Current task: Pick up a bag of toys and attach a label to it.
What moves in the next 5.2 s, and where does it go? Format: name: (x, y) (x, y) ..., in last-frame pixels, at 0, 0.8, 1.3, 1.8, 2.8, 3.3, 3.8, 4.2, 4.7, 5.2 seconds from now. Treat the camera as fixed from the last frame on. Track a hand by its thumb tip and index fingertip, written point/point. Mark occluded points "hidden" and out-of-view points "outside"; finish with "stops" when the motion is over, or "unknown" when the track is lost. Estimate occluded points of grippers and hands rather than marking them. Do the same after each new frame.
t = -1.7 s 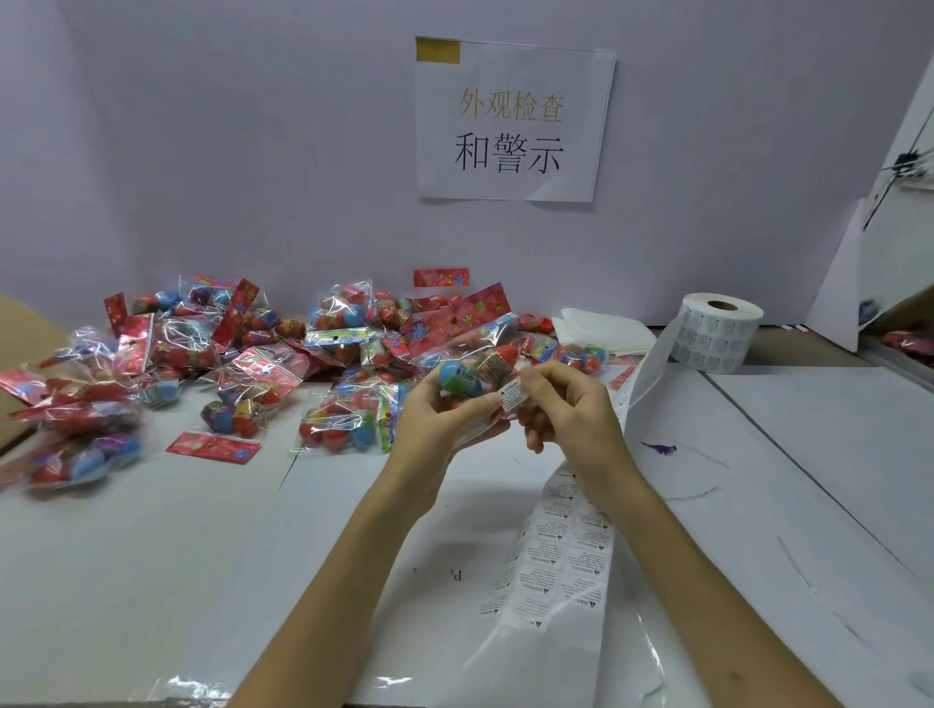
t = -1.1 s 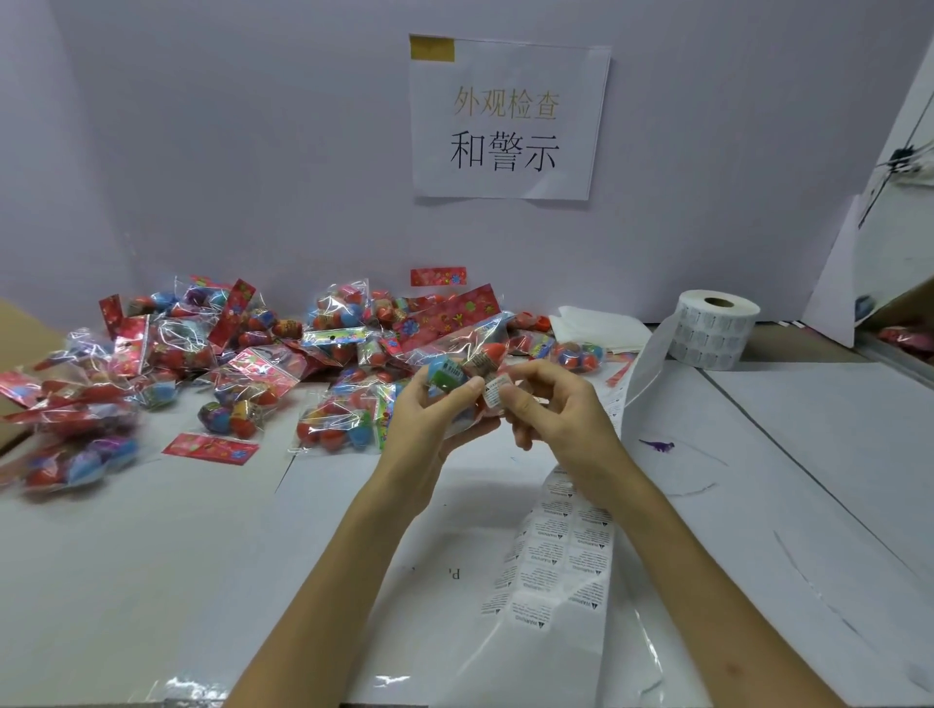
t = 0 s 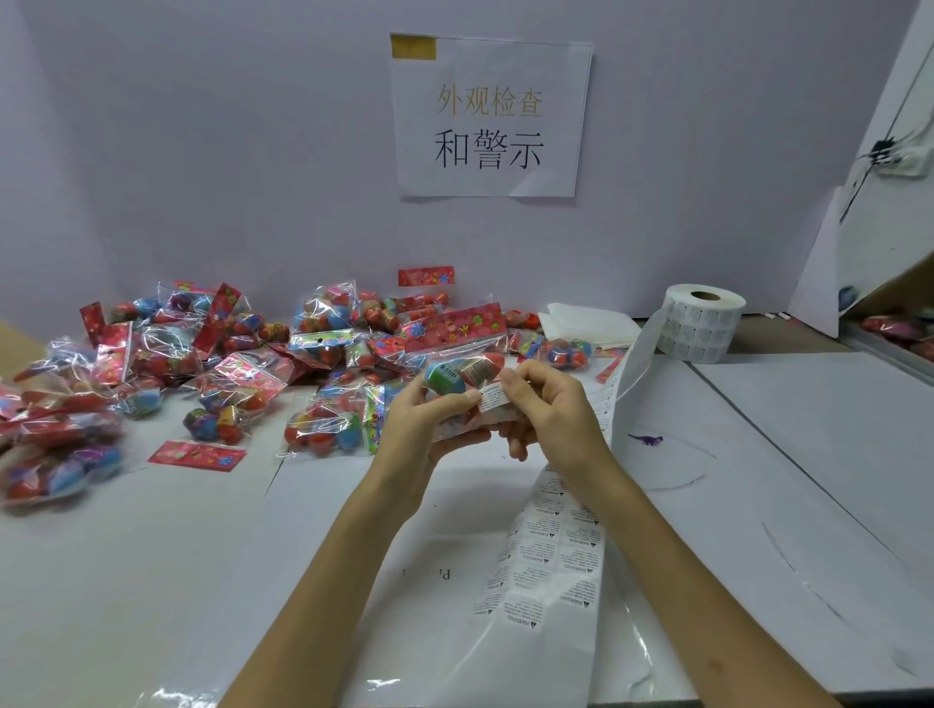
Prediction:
clear bag of toy eggs with red header: (464, 372) (491, 396) (483, 421) (508, 423) hidden hidden hidden hidden hidden hidden
small white warning label: (493, 397) (518, 437) (499, 464) (497, 472) hidden hidden hidden hidden hidden hidden
clear bag of toy eggs with red header: (560, 352) (560, 352) (560, 352) (560, 352) (560, 352) (564, 357) (472, 364) (448, 383) (486, 393) (485, 414)
left hand: (489, 397)/(478, 377) (499, 427)/(489, 396) (474, 396)/(485, 410) (489, 396)/(490, 406) (462, 396)/(475, 399) (459, 401)/(472, 400) (473, 372)/(460, 360) (451, 376)/(441, 376) (485, 388)/(488, 390) (471, 394)/(484, 402)
right hand: (504, 369)/(498, 396) (501, 366)/(500, 372) (493, 383)/(493, 387) (530, 396)/(527, 399) (583, 299)/(574, 286) (562, 356)/(577, 351) (484, 378)/(484, 376) (497, 396)/(484, 377) (514, 376)/(508, 385) (499, 380)/(492, 388)

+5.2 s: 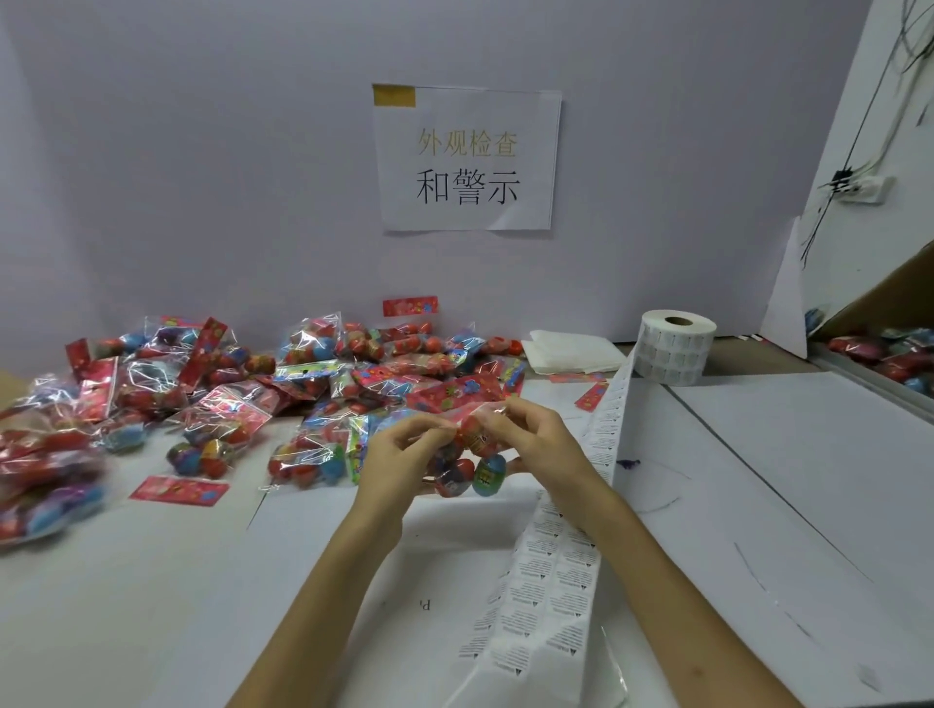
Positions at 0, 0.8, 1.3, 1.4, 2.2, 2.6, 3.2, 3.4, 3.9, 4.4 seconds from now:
clear bag of toy eggs with red header: (464, 442) (472, 441) (472, 443) (475, 441) (475, 399) (451, 399) (450, 412) (474, 434) (456, 443) (462, 461)
long strip of warning labels: (558, 555) (558, 555) (558, 555) (558, 555) (558, 555) (558, 555) (558, 555) (558, 555) (558, 555) (517, 500)
left hand: (450, 423)/(462, 431) (459, 415)/(464, 420) (455, 413)/(466, 424) (460, 413)/(467, 420) (483, 432)/(468, 403) (450, 419)/(462, 412) (456, 439)/(455, 419) (476, 464)/(475, 435) (470, 449)/(448, 432) (460, 437)/(452, 423)
right hand: (477, 409)/(471, 417) (480, 411)/(479, 410) (476, 409)/(475, 418) (480, 408)/(478, 417) (478, 405)/(487, 391) (481, 410)/(483, 388) (474, 405)/(474, 410) (486, 404)/(484, 418) (514, 396)/(525, 382) (537, 419)/(561, 396)

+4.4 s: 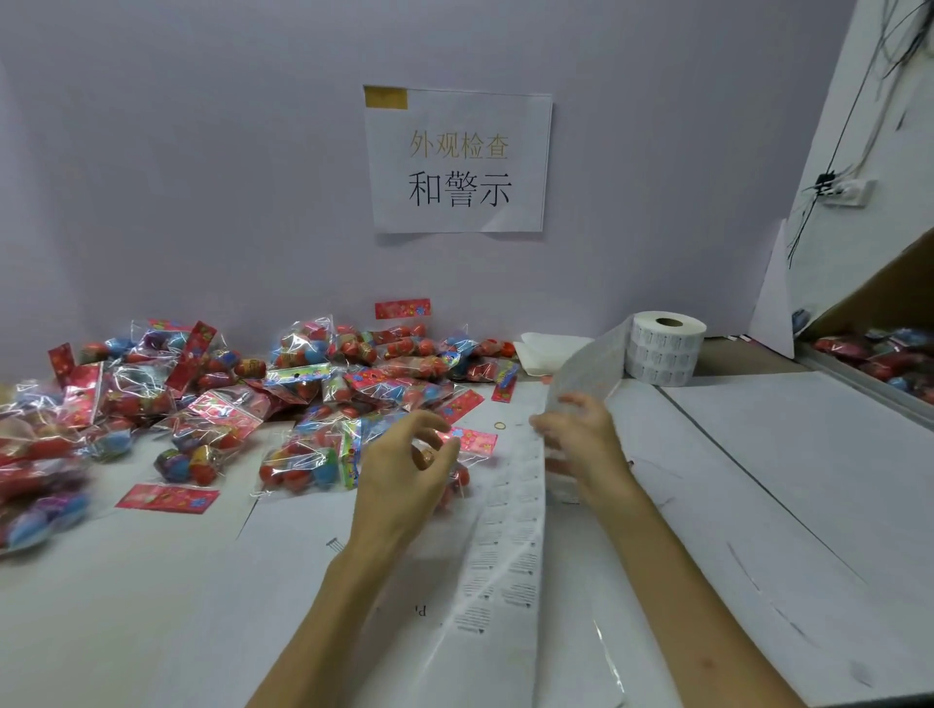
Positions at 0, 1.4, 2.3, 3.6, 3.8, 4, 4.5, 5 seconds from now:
long strip of warning labels: (514, 504) (465, 484) (464, 484) (466, 495) stops
left hand: (454, 440)/(447, 426) (473, 434)/(454, 434) (456, 433)/(447, 434) (463, 453)/(463, 452) (461, 457)/(467, 456) (456, 457)/(463, 460) (476, 451)/(464, 437) (472, 452)/(455, 437)
right hand: (531, 421)/(555, 398) (465, 443)/(453, 435) (472, 422)/(438, 431) (475, 438)/(460, 458) (480, 446)/(463, 466) (484, 448)/(480, 473) (470, 446)/(457, 454) (470, 444)/(457, 441)

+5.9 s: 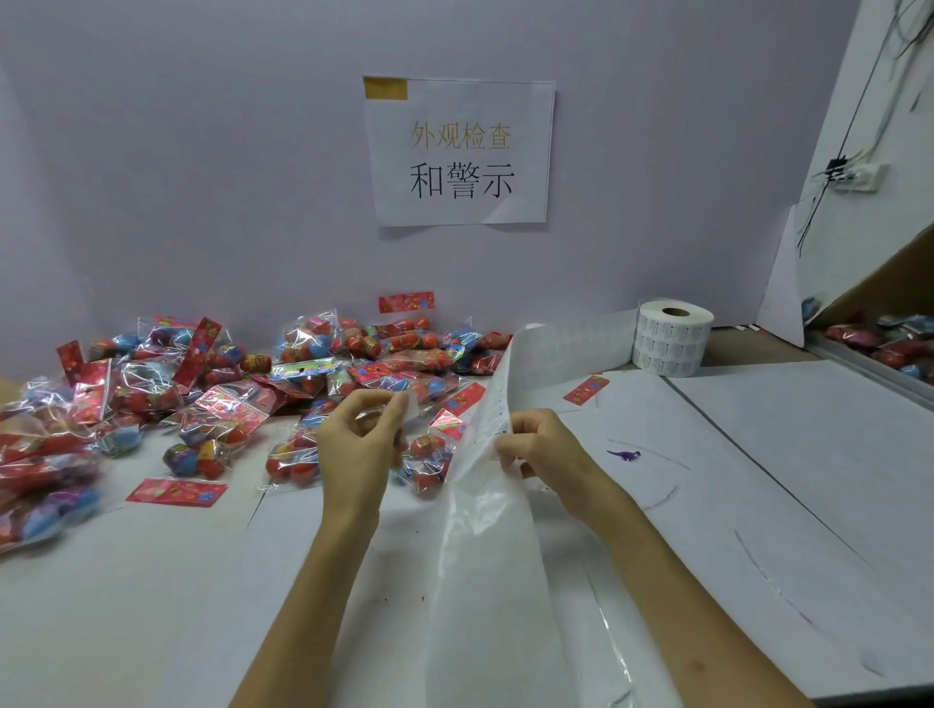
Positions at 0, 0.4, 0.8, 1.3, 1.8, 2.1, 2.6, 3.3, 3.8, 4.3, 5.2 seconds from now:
clear bag of toy eggs with red header: (430, 455) (430, 455) (430, 455) (434, 458) (428, 409) (435, 401) (412, 387) (447, 377) (407, 383) (392, 381) (384, 377)
small white warning label: (407, 404) (445, 406) (470, 418) (481, 420) (492, 389) (505, 370) (498, 375) (514, 352) (470, 367) (451, 380) (448, 384)
long strip of warning labels: (485, 489) (501, 490) (495, 527) stops
left hand: (407, 396)/(406, 400) (448, 419)/(437, 391) (461, 441)/(463, 397) (422, 444)/(377, 434) (436, 446)/(401, 405) (437, 433)/(419, 403) (417, 414)/(406, 405) (447, 401)/(437, 390) (419, 400)/(420, 388) (419, 397)/(414, 381) (427, 408)/(400, 387)
right hand: (495, 449)/(490, 457) (536, 400)/(526, 398) (472, 418)/(476, 416) (482, 416)/(480, 417) (490, 426)/(494, 391) (494, 402)/(512, 364) (498, 395)/(500, 374) (480, 399)/(516, 349) (501, 389)/(470, 369) (487, 400)/(452, 379) (461, 432)/(459, 375)

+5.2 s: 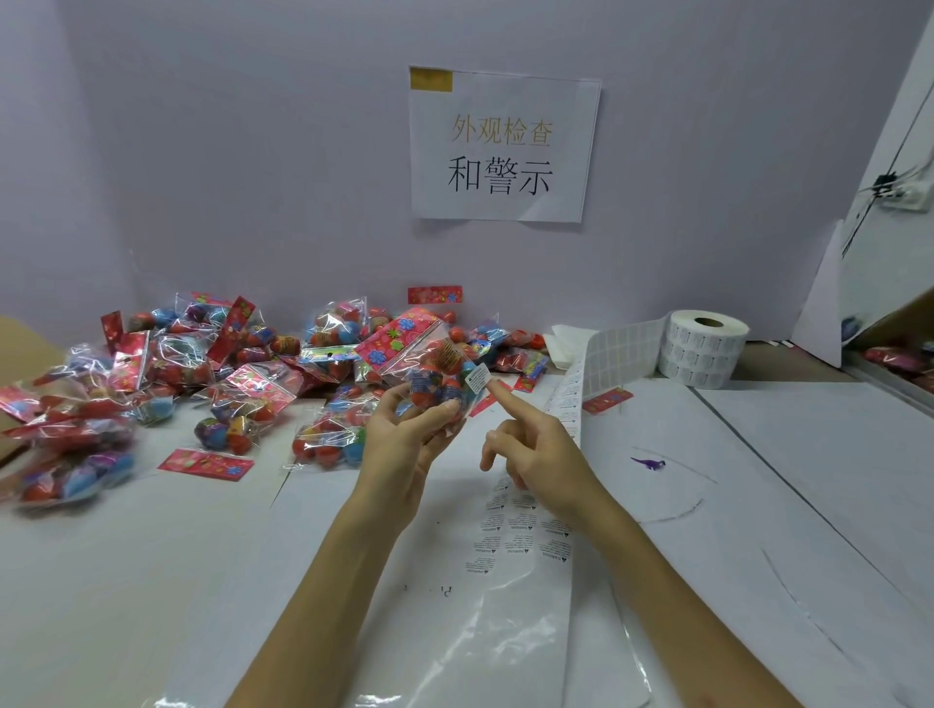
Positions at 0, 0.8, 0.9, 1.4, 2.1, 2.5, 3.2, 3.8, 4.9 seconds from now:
clear bag of toy eggs with red header: (428, 365) (474, 378) (474, 378) (464, 386) (463, 385) (459, 382) (466, 385) (462, 381) (466, 429)
small white warning label: (477, 378) (509, 408) (509, 409) (494, 417) (493, 414) (488, 413) (498, 418) (492, 417) (477, 473)
left hand: (456, 400)/(429, 377) (479, 415)/(471, 384) (478, 414)/(473, 384) (495, 408)/(466, 387) (479, 403)/(464, 388) (477, 399)/(461, 386) (492, 428)/(469, 390) (487, 412)/(474, 387) (468, 411)/(466, 419)
right hand: (488, 427)/(489, 370) (507, 396)/(499, 394) (515, 392)/(501, 395) (496, 405)/(491, 401) (505, 397)/(485, 415) (490, 417)/(474, 402) (508, 398)/(489, 410) (500, 411)/(486, 397) (482, 421)/(484, 416)

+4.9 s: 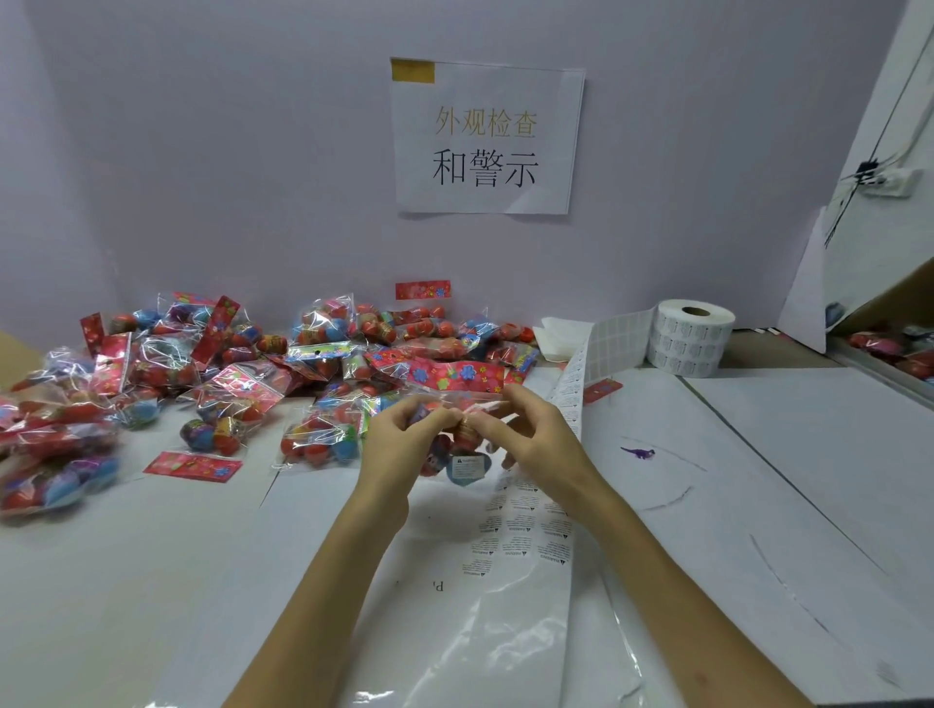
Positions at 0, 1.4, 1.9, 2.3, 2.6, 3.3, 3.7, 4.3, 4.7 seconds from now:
clear bag of toy eggs with red header: (455, 423) (466, 398) (499, 409) (480, 388) (510, 400) (491, 414) (568, 366) hidden hidden
small white warning label: (467, 467) (462, 442) (469, 436) (475, 431) (472, 437) (466, 449) hidden hidden hidden
left hand: (457, 406)/(455, 413) (460, 416)/(459, 407) (471, 415)/(476, 415) (449, 403)/(426, 379) (493, 434)/(489, 401) (459, 395)/(453, 390) (438, 392)/(432, 386) (455, 416)/(450, 404) (476, 460)/(468, 425)
right hand: (470, 415)/(473, 411) (529, 372)/(544, 344) (520, 380)/(519, 374) (530, 380)/(529, 378) (552, 357)/(510, 383) (520, 385)/(506, 397) (579, 355)/(580, 354) (729, 333)/(719, 318) (453, 380)/(461, 345)

